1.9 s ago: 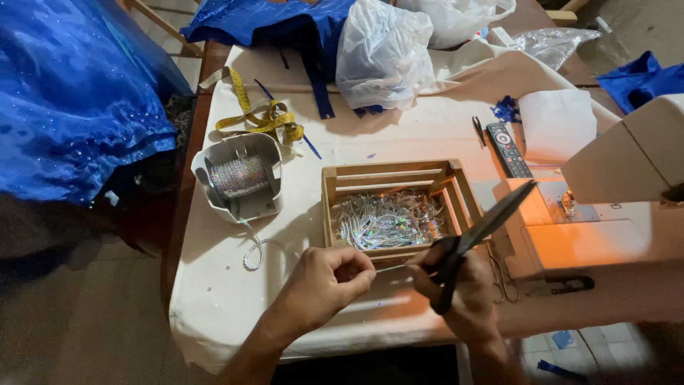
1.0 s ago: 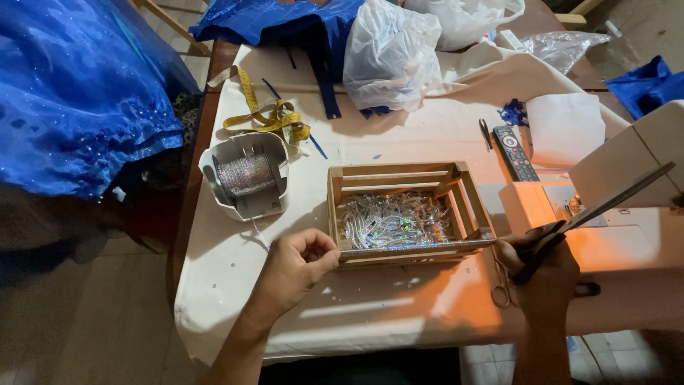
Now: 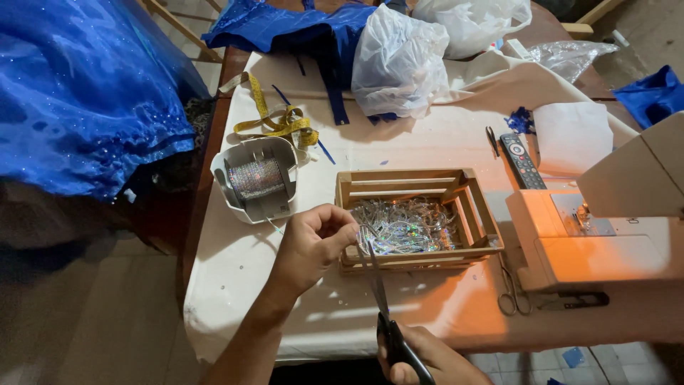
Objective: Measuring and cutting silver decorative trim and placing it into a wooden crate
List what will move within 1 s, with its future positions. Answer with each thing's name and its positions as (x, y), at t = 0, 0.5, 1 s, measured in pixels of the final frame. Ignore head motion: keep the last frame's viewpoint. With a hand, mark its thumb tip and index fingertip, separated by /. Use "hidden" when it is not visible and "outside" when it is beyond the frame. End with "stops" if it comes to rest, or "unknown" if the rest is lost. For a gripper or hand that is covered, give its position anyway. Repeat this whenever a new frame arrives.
large black-handled scissors: (385, 315) (382, 280) (385, 274)
strand of silver sequin trim: (360, 235) (372, 246) (370, 249)
left hand: (358, 229)/(356, 231) (370, 247)/(372, 248) (369, 245)/(369, 249)
right hand: (395, 369)/(388, 362) (375, 331)/(367, 312) (374, 315)/(390, 320)

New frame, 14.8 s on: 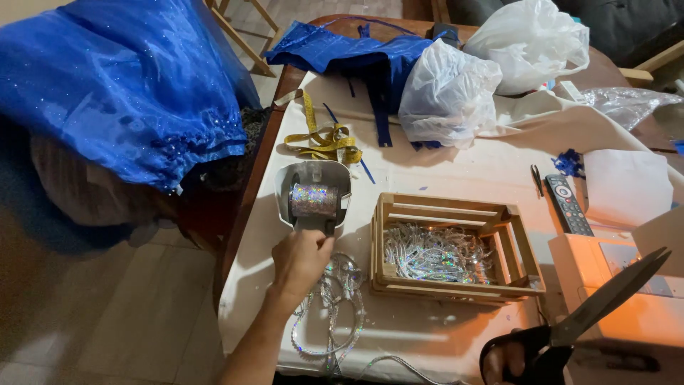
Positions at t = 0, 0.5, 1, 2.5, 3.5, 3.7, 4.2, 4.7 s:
large black-handled scissors: hidden hidden hidden (603, 276) (420, 341) (420, 311) (414, 302) (492, 271)
strand of silver sequin trim: (331, 294) (327, 288) (329, 306) (386, 269) (410, 259) (413, 267) (409, 267) (428, 290)
left hand: (331, 238)/(328, 248) (315, 280)/(325, 265) (318, 240)/(311, 245) (375, 267)/(374, 270) (411, 252)/(407, 256) (413, 262)/(411, 266) (409, 262)/(409, 263) (422, 287)/(420, 293)

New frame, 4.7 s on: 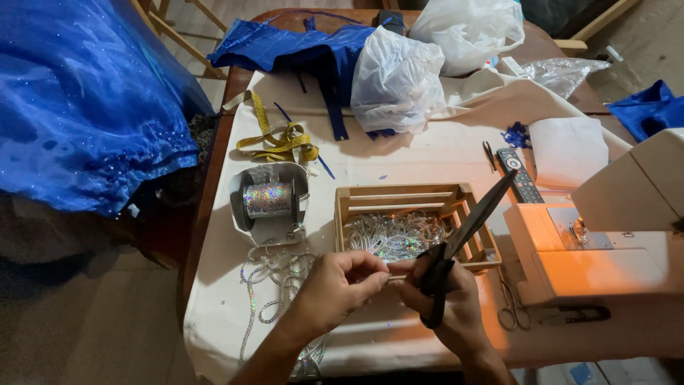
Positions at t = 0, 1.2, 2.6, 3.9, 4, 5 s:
large black-handled scissors: (451, 249) (559, 240) (388, 320) (438, 263) (437, 264) (561, 240)
strand of silver sequin trim: (393, 277) (364, 266) (369, 263) (384, 278) (386, 278) (359, 264)
left hand: (386, 275)/(385, 281) (352, 268)/(352, 267) (368, 258)/(367, 261) (380, 283)/(383, 289) (380, 282)/(384, 287) (340, 268)/(340, 272)
right hand: (401, 288)/(416, 281) (502, 259)/(520, 261) (393, 374)/(389, 359) (389, 286)/(395, 282) (388, 286)/(399, 284) (504, 260)/(521, 261)

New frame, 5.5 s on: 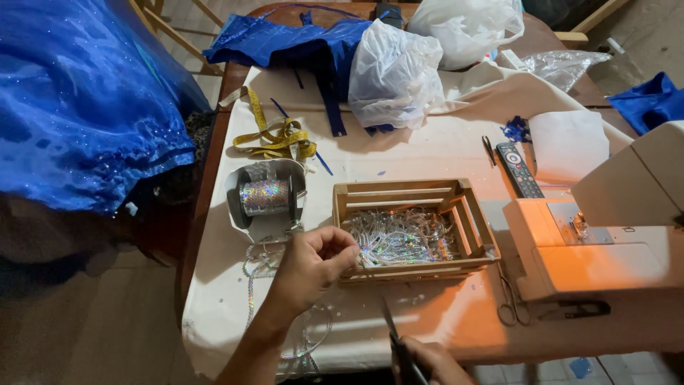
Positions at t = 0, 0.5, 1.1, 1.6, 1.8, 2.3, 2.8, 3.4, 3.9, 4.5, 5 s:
large black-handled scissors: (395, 342) (378, 309) (375, 291) (439, 256) (433, 258) (551, 238) (556, 238) (392, 328) (370, 296) (437, 261) (449, 259)
strand of silver sequin trim: (359, 257) (360, 259) (357, 263) (382, 279) (380, 278) (361, 267) (358, 262) (355, 262) (355, 265) (370, 282) (383, 279)
left hand: (357, 253)/(356, 255) (356, 258)/(358, 258) (355, 260)/(357, 258) (373, 281)/(376, 285) (375, 282)/(378, 287) (344, 272)/(348, 273) (340, 266)/(340, 270) (353, 256)/(352, 258) (353, 263)/(356, 261) (367, 280)/(369, 282) (373, 287)/(374, 292)
right hand: (401, 360)/(399, 362) (372, 370)/(382, 346) (364, 336)/(385, 332) (388, 287)/(396, 284) (382, 285)/(393, 287) (491, 261)/(510, 255) (504, 258)/(519, 257) (404, 384)/(390, 360) (363, 349)/(370, 334) (385, 301)/(401, 291) (401, 282)/(420, 282)

